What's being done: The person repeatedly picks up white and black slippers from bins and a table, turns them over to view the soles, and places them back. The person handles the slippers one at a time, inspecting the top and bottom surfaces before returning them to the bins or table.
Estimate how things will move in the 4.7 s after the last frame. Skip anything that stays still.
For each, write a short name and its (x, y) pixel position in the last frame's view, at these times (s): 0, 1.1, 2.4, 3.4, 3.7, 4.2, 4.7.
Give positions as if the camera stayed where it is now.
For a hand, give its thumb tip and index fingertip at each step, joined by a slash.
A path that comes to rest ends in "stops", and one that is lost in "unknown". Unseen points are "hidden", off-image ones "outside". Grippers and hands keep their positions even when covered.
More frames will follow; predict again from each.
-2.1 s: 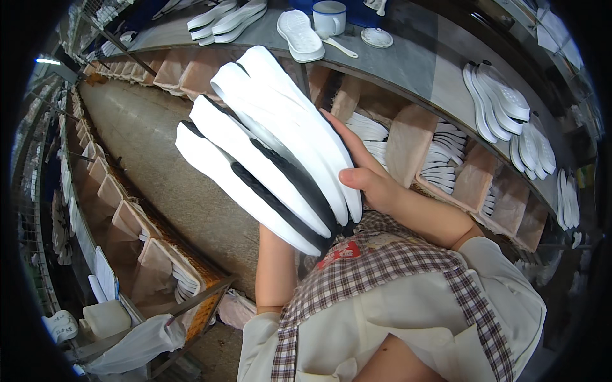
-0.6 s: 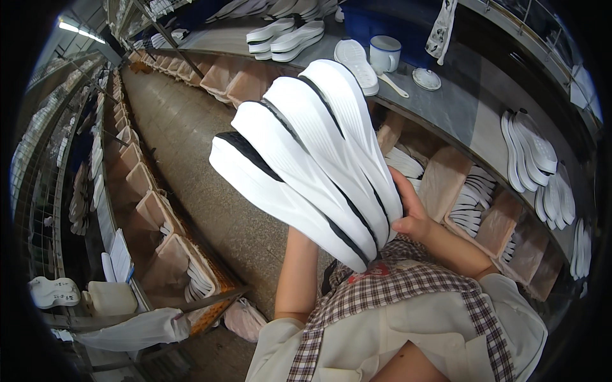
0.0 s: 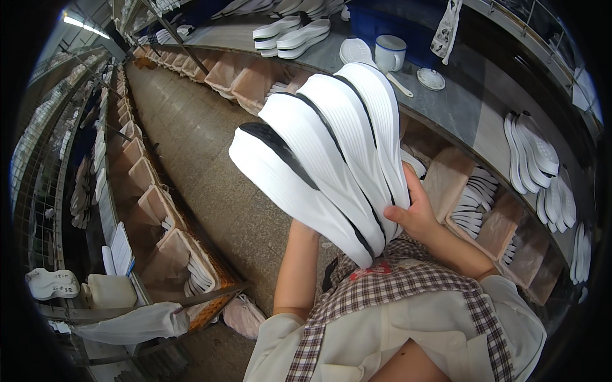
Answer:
white and black shoe sole: (385, 138) (395, 121) (371, 164) (371, 159) (373, 164) (372, 163) (333, 182)
white and black shoe sole: (356, 153) (372, 131) (348, 177) (350, 172) (352, 175) (351, 172) (320, 199)
white and black shoe sole: (323, 167) (341, 151) (325, 185) (331, 182) (332, 184) (332, 182) (322, 212)
white and black shoe sole: (296, 198) (314, 180) (302, 195) (311, 190) (315, 192) (316, 192) hidden
left hand: (303, 162)/(319, 148) (311, 162)/(330, 151) (305, 187)/(324, 178) (316, 192)/(321, 171) (319, 195)/(322, 172) (321, 194)/(324, 171) (338, 176)/(351, 164)
right hand: (385, 213)/(387, 158) (379, 194)/(383, 145) (393, 173)/(369, 155) (399, 205)/(382, 171) (402, 207)/(386, 173) (401, 209)/(386, 174) (376, 220)/(360, 174)

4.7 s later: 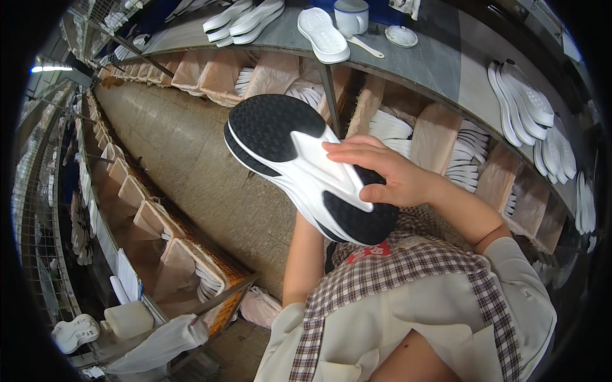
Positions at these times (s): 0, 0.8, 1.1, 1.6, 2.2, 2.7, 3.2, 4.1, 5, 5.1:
white and black shoe sole: (314, 162) (404, 76) (482, 86) (470, 92) stops
white and black shoe sole: (298, 187) (338, 145) (344, 142) (349, 137) (425, 113) (507, 80) (505, 85) stops
white and black shoe sole: (302, 202) hidden hidden hidden (354, 141) (363, 135) (354, 138) (366, 139) (355, 146) (355, 147)
white and black shoe sole: hidden hidden hidden hidden hidden hidden hidden (349, 151) (331, 155) (330, 157)
left hand: (314, 158)/(327, 142) (345, 132)/(357, 127) (350, 128)/(362, 127) (354, 127)/(370, 127) (376, 125)/(396, 123) (364, 124)/(381, 116) (354, 125)/(374, 116) (357, 141)/(342, 116) (337, 163)/(305, 130) (337, 162)/(305, 129)
right hand: (359, 206)/(334, 156) (487, 137)/(463, 111) (510, 121)/(495, 106) (490, 124)/(470, 131) (439, 171)/(443, 136) (519, 107)/(502, 99) (518, 126)/(502, 134) (386, 146)/(383, 108) (376, 164)/(355, 116) (376, 167)/(354, 119)

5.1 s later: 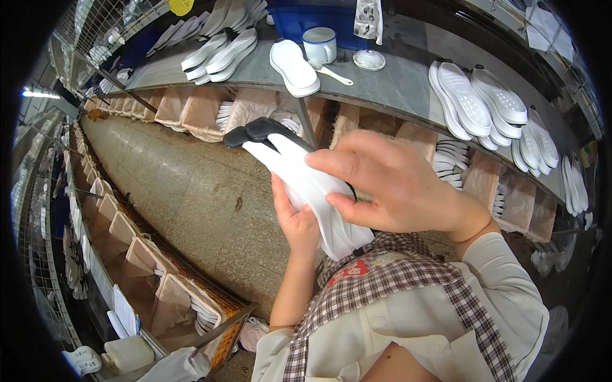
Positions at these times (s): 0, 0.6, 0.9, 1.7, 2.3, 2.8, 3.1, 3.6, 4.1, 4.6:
white and black shoe sole: (323, 181) (323, 186) (318, 188) (332, 184) (330, 185) (333, 184) (330, 184) (336, 165) (319, 170) (303, 173)
white and black shoe sole: (301, 193) (302, 194) (300, 196) (309, 192) (310, 193) (310, 191) (309, 191) (294, 210) (294, 201) (278, 204)
left hand: (311, 195)/(279, 166) (317, 195)/(284, 168) (322, 192)/(298, 169) (330, 198)/(302, 169) (332, 200)/(305, 172) (329, 200)/(301, 174) (329, 199)/(299, 173) (305, 202)/(317, 182) (291, 204)/(302, 185) (269, 199)/(286, 184)
right hand: (340, 200)/(311, 161) (345, 204)/(315, 167) (344, 210)/(317, 176) (348, 201)/(322, 153) (347, 202)/(331, 165) (351, 201)/(329, 156) (348, 206)/(332, 162) (351, 142)/(349, 106) (368, 156)/(362, 152) (350, 240)/(348, 240)

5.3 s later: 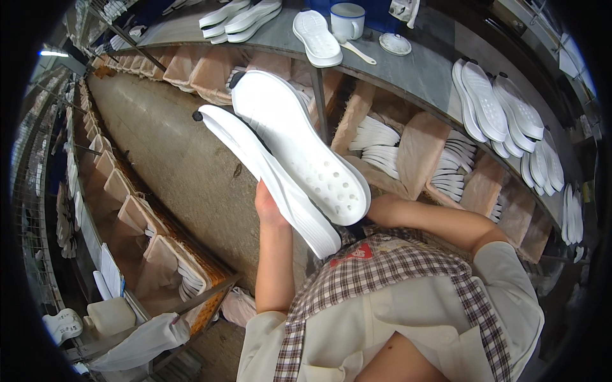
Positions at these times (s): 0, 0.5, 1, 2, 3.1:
white and black shoe sole: (301, 146) (326, 131) (317, 133) (275, 148) (264, 190)
white and black shoe sole: (268, 181) (299, 174) (292, 178) (253, 199) (221, 215)
thin red pen: hidden (432, 121) (428, 78) (398, 113) hidden
left hand: (263, 174)/(283, 155) (305, 187)/(305, 162) (303, 192)/(301, 164) (256, 181)/(264, 162) (244, 202)/(261, 187)
right hand: (375, 216)/(373, 213) (389, 98)/(386, 99) (375, 97)/(380, 105) (398, 126)/(394, 117) (374, 220)/(373, 220)

